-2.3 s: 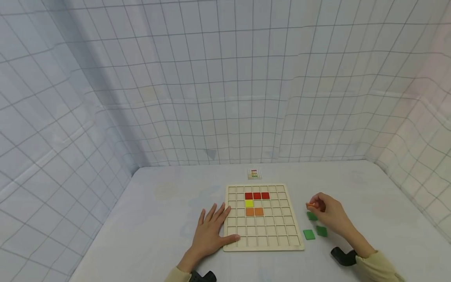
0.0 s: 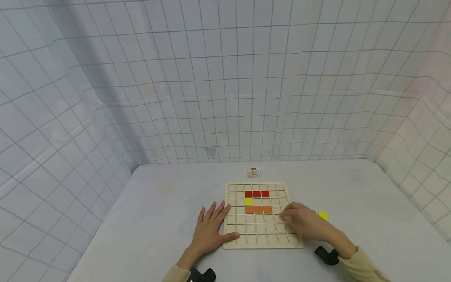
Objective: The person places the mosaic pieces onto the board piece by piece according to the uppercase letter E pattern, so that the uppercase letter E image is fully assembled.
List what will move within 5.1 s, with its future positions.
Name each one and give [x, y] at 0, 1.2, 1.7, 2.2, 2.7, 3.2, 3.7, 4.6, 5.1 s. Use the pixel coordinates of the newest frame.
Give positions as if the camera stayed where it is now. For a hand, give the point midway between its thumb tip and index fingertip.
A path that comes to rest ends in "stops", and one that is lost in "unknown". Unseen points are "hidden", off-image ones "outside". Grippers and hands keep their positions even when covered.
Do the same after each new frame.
yellow square tile: [323, 215] [317, 210] [316, 208] [297, 200] [259, 214] [250, 217] stops
right hand: [275, 220] [309, 213] [310, 209] [290, 202] [254, 214] [244, 215] [246, 217] [250, 235] [280, 229]

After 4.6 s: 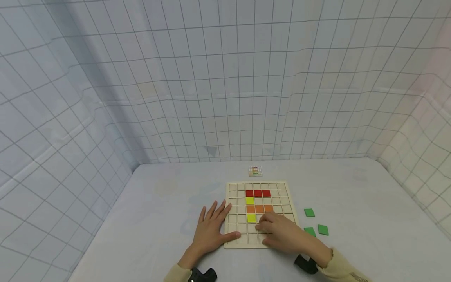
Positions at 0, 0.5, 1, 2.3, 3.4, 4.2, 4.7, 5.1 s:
green square tile: [309, 231] [309, 231] [310, 232] [296, 221] [252, 228] stops
right hand: [252, 234] [281, 229] [298, 234] [287, 223] [246, 227] [249, 238] [267, 237] [290, 216]

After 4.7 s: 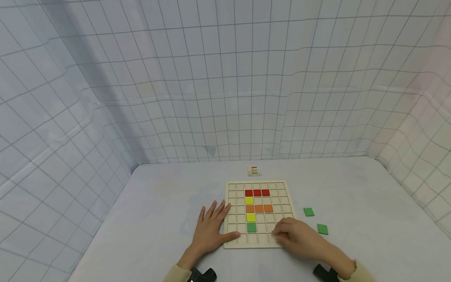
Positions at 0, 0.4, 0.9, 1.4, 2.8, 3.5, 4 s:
green square tile: [309, 211] [309, 211] [307, 213] [309, 220] [266, 226] [261, 228] [261, 229]
right hand: [267, 237] [290, 216] [295, 214] [297, 222] [259, 226] [256, 227] [258, 231]

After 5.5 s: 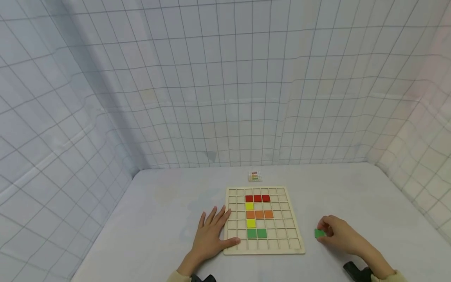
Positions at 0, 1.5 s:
green square tile: [320, 233] [272, 232]
right hand: [310, 235] [265, 231]

